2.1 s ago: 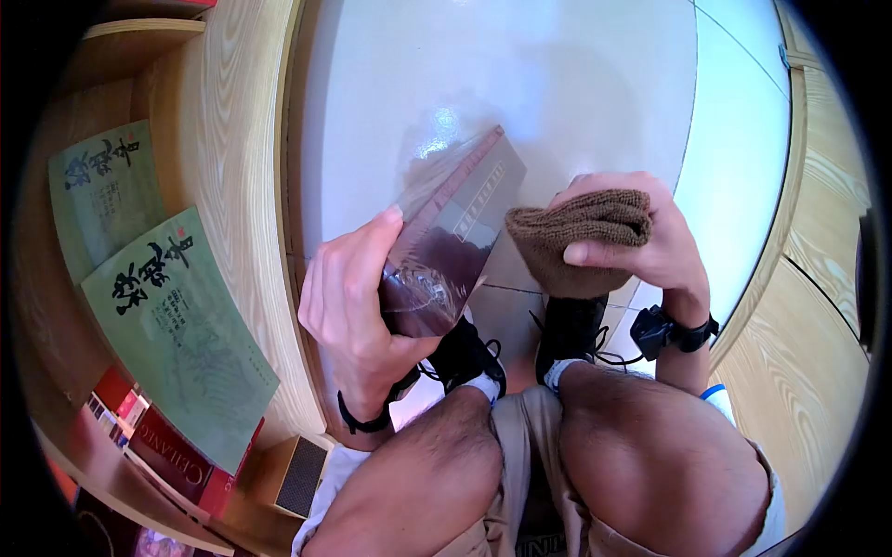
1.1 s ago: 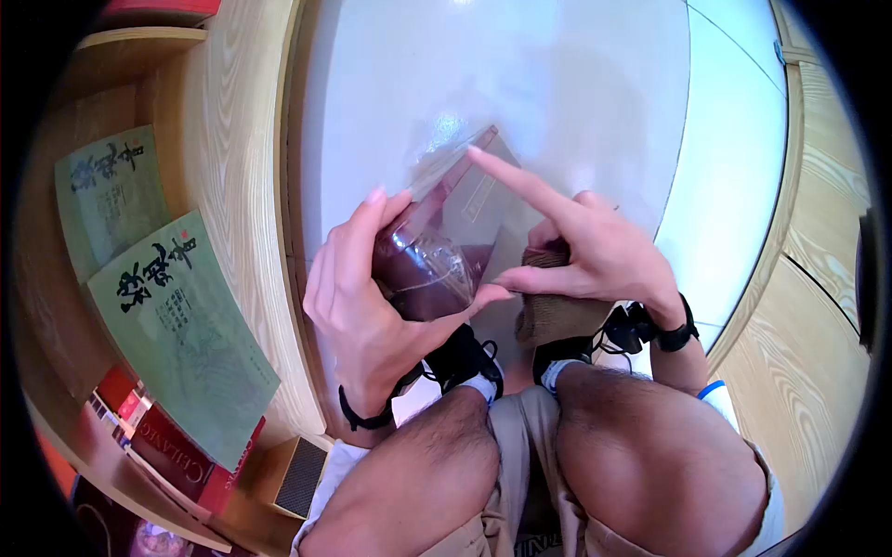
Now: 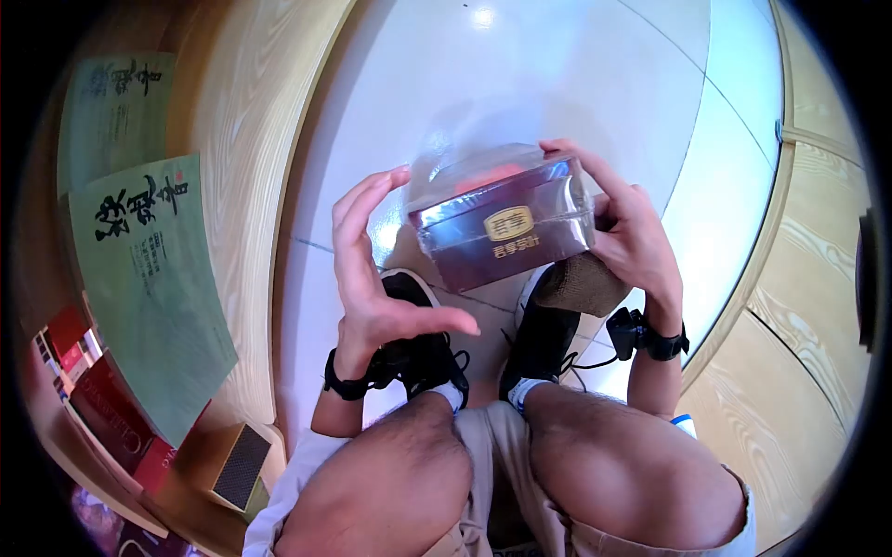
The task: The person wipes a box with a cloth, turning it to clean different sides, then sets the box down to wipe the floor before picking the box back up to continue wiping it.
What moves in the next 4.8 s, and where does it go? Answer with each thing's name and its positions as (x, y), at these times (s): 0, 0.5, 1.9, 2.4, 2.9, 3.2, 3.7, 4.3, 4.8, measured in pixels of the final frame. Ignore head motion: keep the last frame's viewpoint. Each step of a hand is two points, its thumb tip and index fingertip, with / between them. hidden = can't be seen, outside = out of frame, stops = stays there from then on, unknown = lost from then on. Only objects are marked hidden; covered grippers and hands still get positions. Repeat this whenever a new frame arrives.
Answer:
plastic-wrapped maroon tea box: (502, 220) (513, 213) (477, 227) (477, 227) (477, 227) (470, 230) (511, 223) (533, 220) (533, 216)
brown cloth: (583, 283) (592, 278) (563, 367) (467, 346) (400, 317) (420, 312) (451, 302) (494, 260) (474, 263)
left hand: (477, 330)/(371, 180) (464, 250)/(431, 172) (479, 407)/(447, 310) (480, 364)/(452, 314) (397, 301)/(379, 275) (441, 296)/(416, 261) (452, 276)/(447, 237) (492, 270)/(496, 233) (487, 272)/(510, 239)
right hand: (558, 229)/(544, 137) (563, 220)/(561, 133) (562, 424)/(577, 285) (454, 369)/(478, 328) (497, 278)/(452, 171) (512, 248)/(461, 166) (547, 244)/(523, 155) (553, 253)/(541, 161) (550, 249)/(544, 161)

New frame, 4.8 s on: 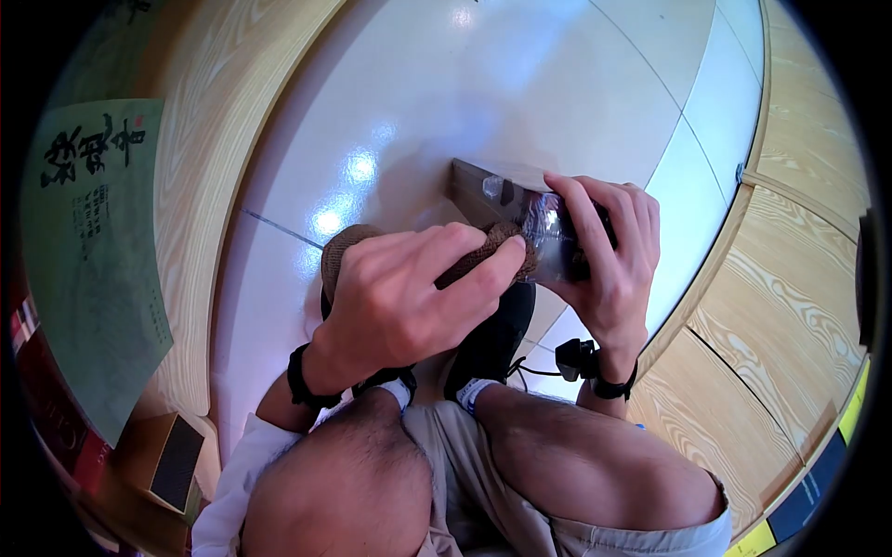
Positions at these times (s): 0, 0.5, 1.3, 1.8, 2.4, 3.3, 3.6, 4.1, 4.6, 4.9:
brown cloth: (467, 258) (463, 266) (449, 260) (474, 277) (476, 279) (478, 283) (476, 291) (475, 299) (472, 304) (455, 299)
left hand: (475, 268)/(513, 238) (475, 280)/(502, 252) (438, 247)/(463, 215) (491, 217)/(501, 184) (498, 209)/(507, 187) (488, 222)/(490, 203) (482, 236)/(490, 214) (472, 250)/(477, 233) (470, 263)/(472, 249) (458, 260)/(462, 238)

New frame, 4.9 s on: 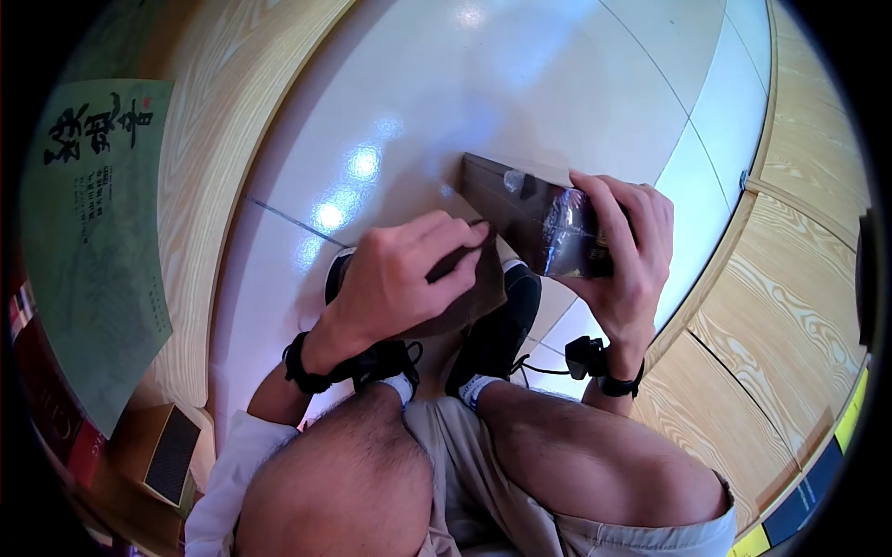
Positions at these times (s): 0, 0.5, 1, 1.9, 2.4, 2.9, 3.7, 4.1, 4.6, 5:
plastic-wrapped maroon tea box: (542, 217) (577, 240) (570, 239) (568, 239) (564, 240) (549, 237) (542, 235) stops
brown cloth: (467, 292) (495, 261) (503, 265) (502, 272) (498, 271) (473, 265) (477, 276) (482, 285) (478, 289) (472, 285)
left hand: (471, 253)/(475, 230) (514, 199)/(514, 182) (523, 202)/(531, 186) (524, 215)/(535, 195) (516, 214)/(525, 195) (491, 205)/(497, 187) (492, 222)/(493, 204) (485, 237)/(484, 222) (481, 251)/(482, 238) (474, 251)/(484, 232)
right hand: (546, 253)/(576, 172) (567, 267)/(622, 195) (554, 271)/(602, 195) (552, 267)/(592, 194) (549, 268)/(587, 198) (539, 271)/(571, 198) stops

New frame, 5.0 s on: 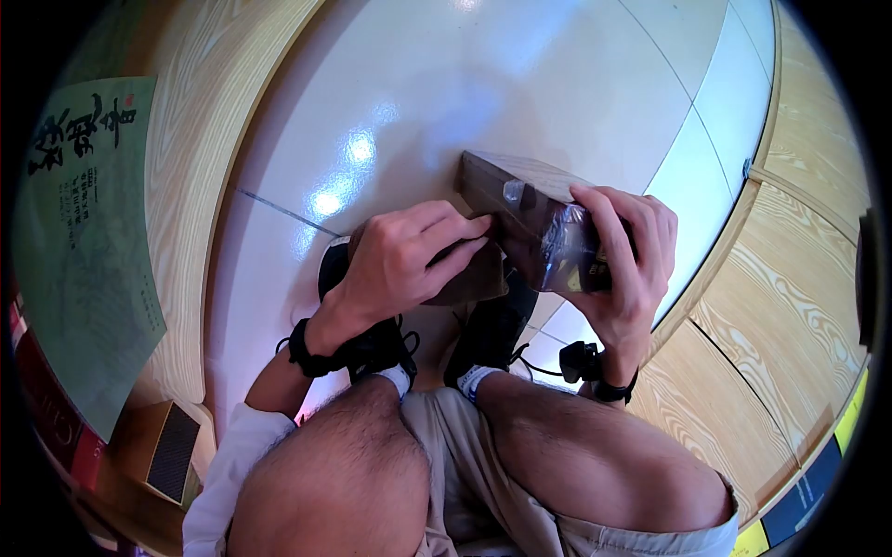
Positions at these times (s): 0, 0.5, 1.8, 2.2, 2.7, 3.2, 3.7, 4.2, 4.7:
plastic-wrapped maroon tea box: (538, 221) (568, 215) (574, 211) stops
brown cloth: (467, 276) (487, 245) (514, 246) (511, 249) (504, 246) (491, 205) (409, 134) stops
left hand: (469, 240)/(479, 219) (489, 227)/(513, 199) (519, 218)/(533, 197) (513, 215)/(525, 195) (508, 216)/(516, 197) (495, 180)/(508, 159) (515, 172)/(552, 151) (515, 175)/(552, 162) (500, 172)/(538, 158)
right hand: (539, 260)/(575, 182) (570, 252)/(623, 179) stops

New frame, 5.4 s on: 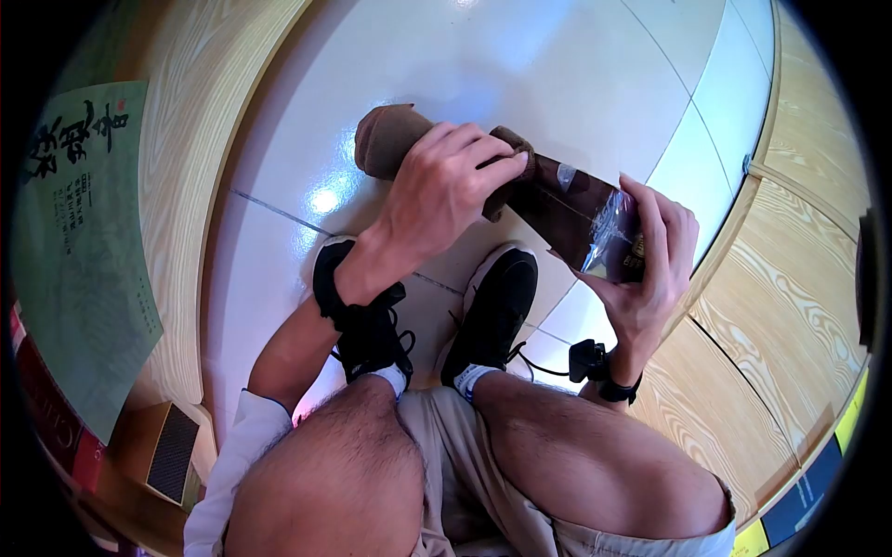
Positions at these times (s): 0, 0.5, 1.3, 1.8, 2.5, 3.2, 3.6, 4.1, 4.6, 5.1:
brown cloth: (399, 141) (382, 147) (399, 139) (397, 145) (382, 159) (492, 256) (499, 251) (491, 248) (488, 241) (484, 239)
left hand: (491, 168)/(520, 152) (479, 156)/(509, 142) (497, 165)/(536, 142) (492, 163)/(529, 139) (485, 163)/(494, 145) (513, 198)/(506, 181) (516, 194)/(502, 185) (509, 189)/(494, 180) (502, 183)/(488, 175) (499, 180)/(484, 174)

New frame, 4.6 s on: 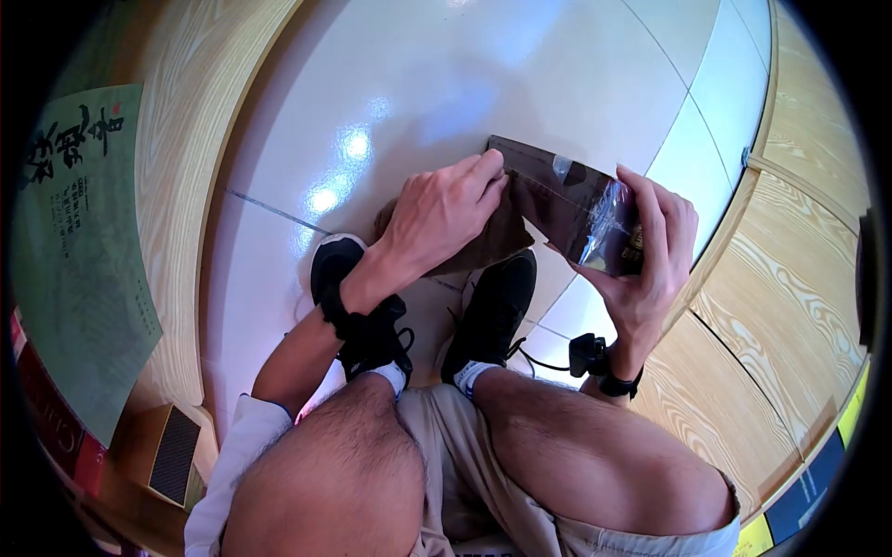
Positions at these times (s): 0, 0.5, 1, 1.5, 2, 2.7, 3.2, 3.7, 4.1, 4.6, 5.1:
brown cloth: (485, 237) (481, 234) (479, 235) (471, 237) (478, 233) (477, 230) (471, 231) (467, 229) (465, 230) (464, 233) (453, 223)
left hand: (499, 178)/(484, 170) (495, 175)/(480, 169) (491, 172)/(477, 166) (485, 174)/(471, 167) (482, 174)/(480, 156) (479, 177)/(484, 162) (475, 177)/(478, 163) (472, 176)/(471, 163) (470, 172)/(470, 160) (469, 181)/(468, 169) (466, 161)/(465, 149)

